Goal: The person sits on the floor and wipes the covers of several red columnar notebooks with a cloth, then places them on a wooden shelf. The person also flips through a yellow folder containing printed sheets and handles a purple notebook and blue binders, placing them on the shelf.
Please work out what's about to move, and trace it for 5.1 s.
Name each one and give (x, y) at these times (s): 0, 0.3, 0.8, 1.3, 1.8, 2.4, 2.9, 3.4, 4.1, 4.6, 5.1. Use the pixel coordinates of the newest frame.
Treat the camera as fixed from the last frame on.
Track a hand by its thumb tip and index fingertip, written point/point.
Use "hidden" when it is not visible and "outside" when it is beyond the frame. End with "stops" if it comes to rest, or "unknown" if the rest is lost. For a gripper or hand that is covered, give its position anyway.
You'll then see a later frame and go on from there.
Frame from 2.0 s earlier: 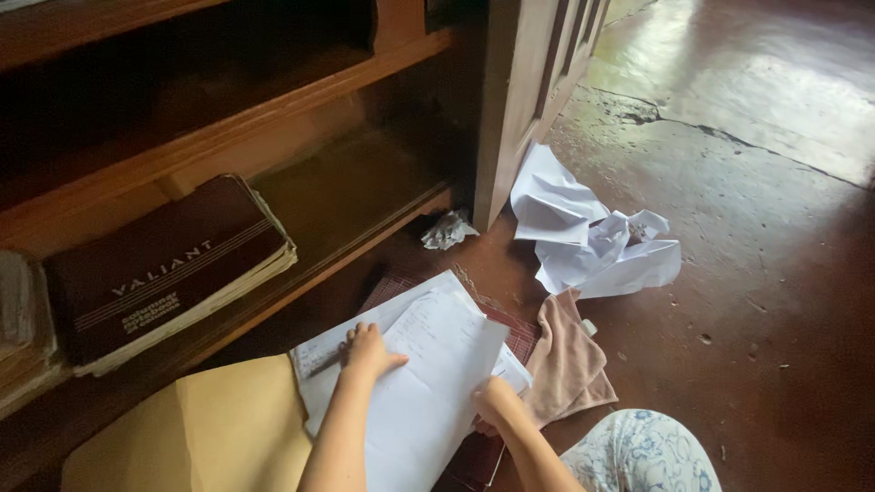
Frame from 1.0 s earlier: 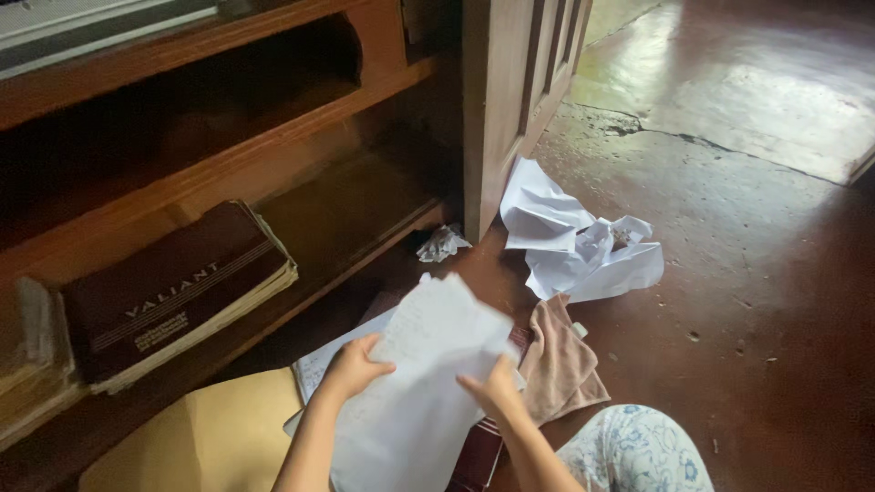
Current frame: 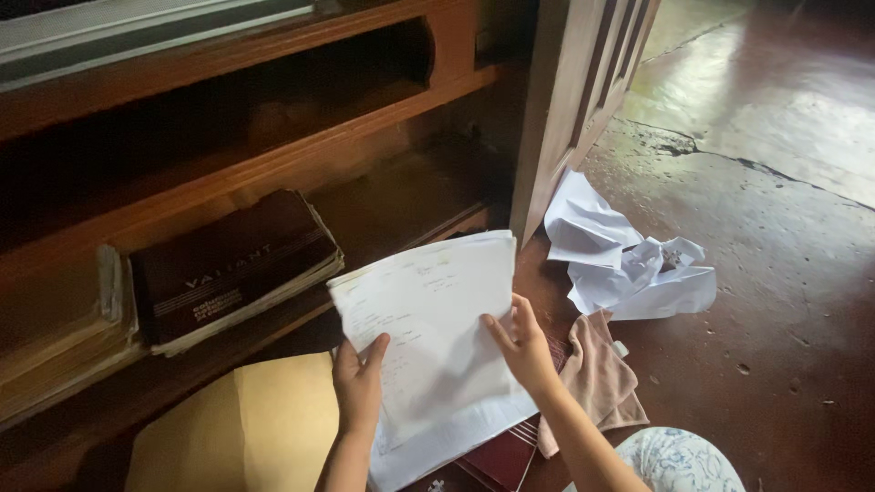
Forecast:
stack of white handwritten sheets: (431, 342) (451, 353) (450, 352) (465, 368) (512, 359) (441, 381) (521, 356) (556, 312) (448, 397) (437, 405) (375, 411)
stack of printed forms with blue tables: hidden hidden hidden hidden hidden hidden (414, 404) (436, 400) hidden hidden (442, 353)
left hand: (384, 340)/(379, 333) (370, 341)/(387, 333) (387, 368)/(398, 359) (418, 346)/(442, 340) (407, 331)/(421, 330) (369, 369)/(379, 367) (368, 386)/(372, 385) (380, 390)/(376, 383) (406, 390)/(400, 375) (397, 392)/(399, 388) (348, 396)/(332, 395)
right hand: (491, 323)/(498, 305) (501, 318)/(499, 315) (502, 323)/(490, 319) (487, 343)/(475, 340) (491, 366)/(481, 367) (490, 347)/(493, 353) (572, 324)/(562, 311) (584, 316)/(578, 310) (493, 364)/(487, 335) (473, 360)/(470, 349) (433, 407)/(419, 390)

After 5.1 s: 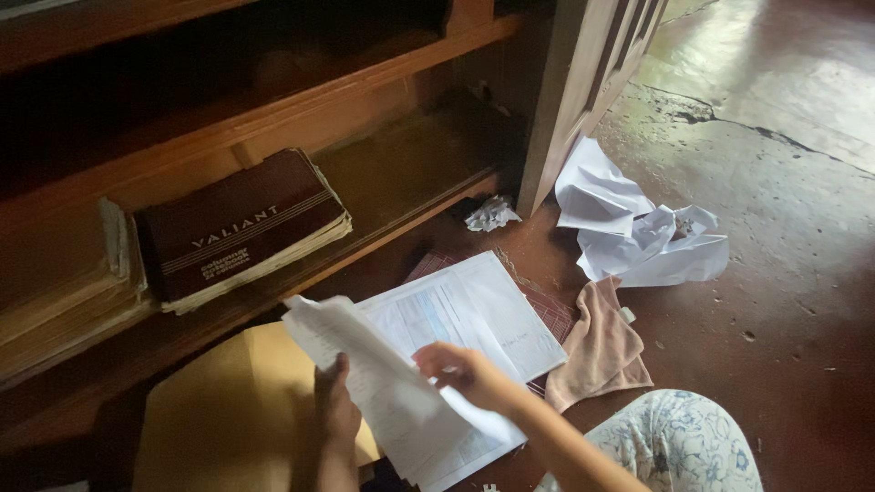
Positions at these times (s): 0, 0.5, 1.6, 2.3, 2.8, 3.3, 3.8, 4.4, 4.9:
stack of white handwritten sheets: (376, 383) (283, 396) (350, 370) (430, 391) (461, 453) (431, 436) (456, 432) (461, 422) (435, 429)
stack of printed forms with blue tables: (444, 328) (436, 370) (472, 331) (525, 306) (516, 361) (469, 337) (491, 323) (497, 309) (492, 299)
left hand: (349, 368)/(333, 367) (326, 367)/(306, 368) (314, 373)/(286, 379) (379, 363)/(372, 357) (404, 370)/(413, 363) (377, 349)/(375, 337) (382, 334)/(392, 329) (385, 320)/(398, 321) (372, 315)/(387, 309)
right hand: (434, 381)/(420, 364) (484, 387)/(516, 361) (524, 332)/(528, 302) (593, 281)/(571, 266) (570, 306)/(550, 295) (570, 291)/(554, 277) (580, 271)/(569, 277) (596, 254)/(588, 274) (607, 248)/(591, 254)

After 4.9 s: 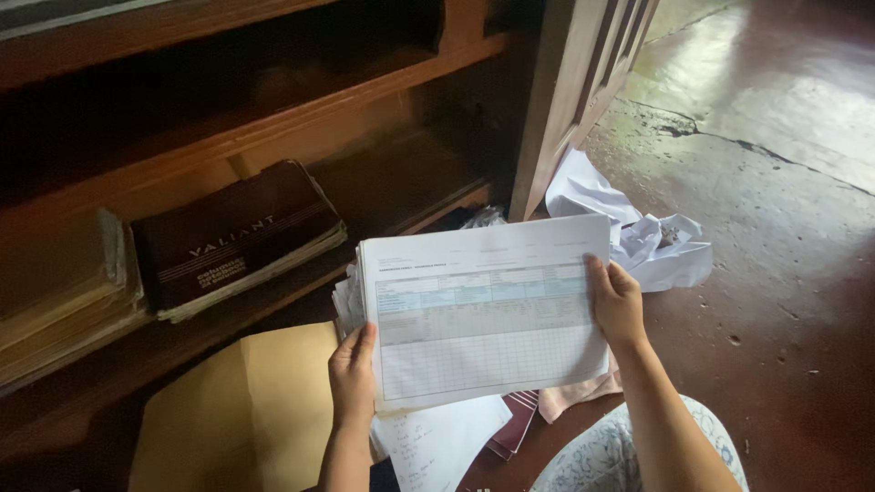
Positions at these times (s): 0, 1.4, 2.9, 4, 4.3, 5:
stack of white handwritten sheets: (431, 440) (441, 412) (421, 366) hidden hidden hidden
stack of printed forms with blue tables: (485, 312) (522, 276) (525, 296) (456, 320) (445, 231) (468, 294)
left hand: (369, 327)/(383, 322) (390, 277)/(405, 277) (364, 339)/(358, 322) (401, 318)/(394, 285) (385, 272)/(331, 236) (424, 314)/(413, 299)
right hand: (594, 262)/(579, 268) (636, 244)/(616, 242) (578, 312)/(579, 295) (492, 318)/(502, 274) (491, 256)/(489, 248) (495, 302)/(518, 275)

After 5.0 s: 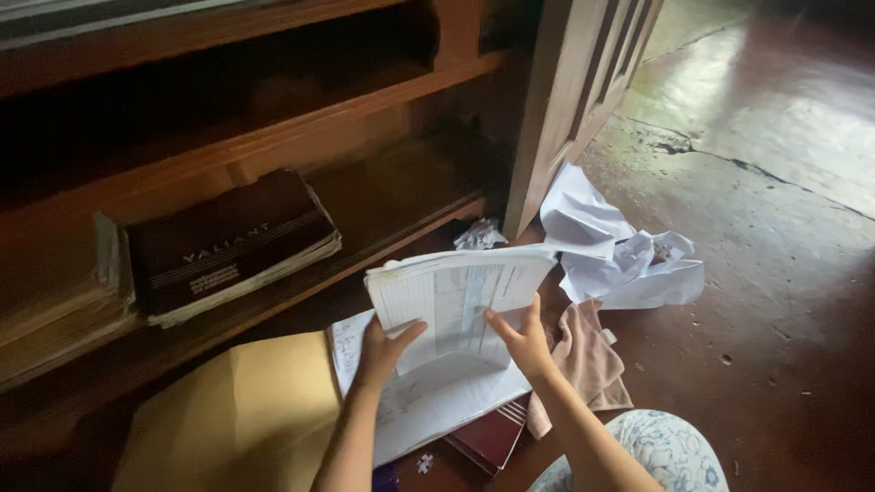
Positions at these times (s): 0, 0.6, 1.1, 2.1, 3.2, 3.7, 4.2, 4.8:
stack of printed forms with blue tables: (462, 307) (412, 285) (431, 350) (427, 341) (431, 353) hidden hidden hidden
red Valiant notebook with yellow inner cover: (342, 396) (342, 396) (342, 396) (342, 396) (398, 371) (432, 356) (425, 367) (445, 265)
left hand: (419, 326)/(409, 310) (395, 324)/(401, 313) (412, 391)/(413, 395) (366, 379)/(337, 380) (383, 347)/(386, 326) (432, 394)/(420, 358) (358, 384)/(345, 394) (356, 336)/(351, 322)
right hand: (490, 315)/(513, 290) (497, 313)/(515, 292) (501, 334)/(502, 317) (458, 401)/(441, 355) (387, 361)/(403, 324) (486, 337)/(504, 304) (480, 338)/(516, 327) (532, 270)/(533, 260)

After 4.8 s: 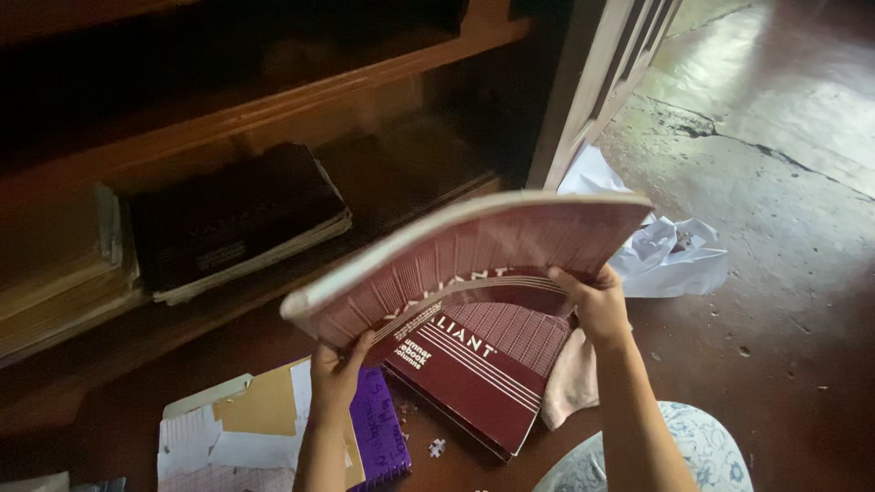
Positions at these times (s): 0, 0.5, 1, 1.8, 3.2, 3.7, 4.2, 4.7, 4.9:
red Valiant notebook with yellow inner cover: (465, 267) (454, 329) (345, 287) (254, 242) (236, 221) stops
red Valiant notebook with white label: (479, 362) (479, 362) (479, 362) (479, 362) (479, 362) (478, 361) (473, 357) (476, 343) (479, 339)
pinkish-brown cloth: (571, 380) (571, 380) (571, 380) (571, 380) (571, 380) (571, 380) (609, 377) (510, 350) (514, 344)
left hand: (368, 337)/(362, 320) (369, 361)/(371, 355) (245, 345)/(223, 347) (210, 323)/(237, 288) (449, 382)/(412, 354) (408, 359)/(407, 364) (414, 362)/(392, 345) (389, 333)/(369, 320) (393, 328)/(377, 328)
right hand: (556, 274)/(557, 263) (542, 329)/(543, 300) (429, 266)/(420, 236) (307, 285)/(269, 270) (537, 353)/(555, 322) (557, 357)/(557, 329) (581, 329)/(582, 310) (480, 351)/(491, 322) (492, 347)/(501, 320)

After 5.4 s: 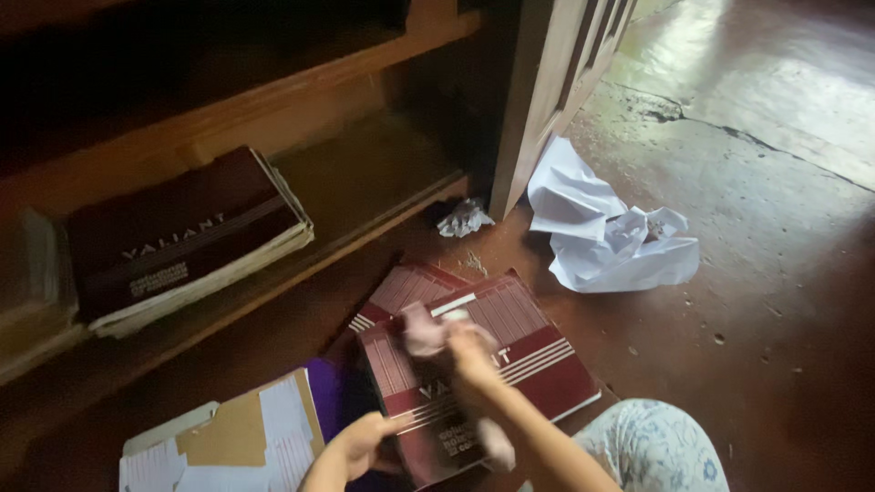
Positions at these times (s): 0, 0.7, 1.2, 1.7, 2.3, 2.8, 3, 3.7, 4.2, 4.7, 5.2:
red Valiant notebook with white label: (479, 372) (489, 378) (477, 393) (468, 358) (465, 357) (442, 348) (441, 354) (434, 340) (447, 333) (442, 355) (446, 359)
pinkish-brown cloth: (448, 348) (435, 349) (509, 324) (500, 323) (430, 361) (397, 374) (429, 348) (601, 292) (403, 345) (502, 283) (459, 272)
left hand: (409, 419)/(419, 424) (415, 433)/(412, 392) (411, 438)/(408, 389) (398, 391)/(375, 359) (390, 376)/(381, 374) (368, 379)/(355, 383) (377, 385)/(376, 371) (338, 368)/(329, 341) (382, 394)/(345, 365) (386, 404)/(346, 370) (383, 411)/(349, 373)
right hand: (454, 330)/(448, 329) (422, 351)/(406, 343) (495, 329)/(494, 293) (508, 339)/(499, 309) (449, 381)/(436, 366) (402, 396)/(387, 375) (438, 353)/(427, 340) (601, 278)/(602, 255) (406, 376)/(392, 335) (480, 293)/(477, 263) (479, 292)/(473, 264)

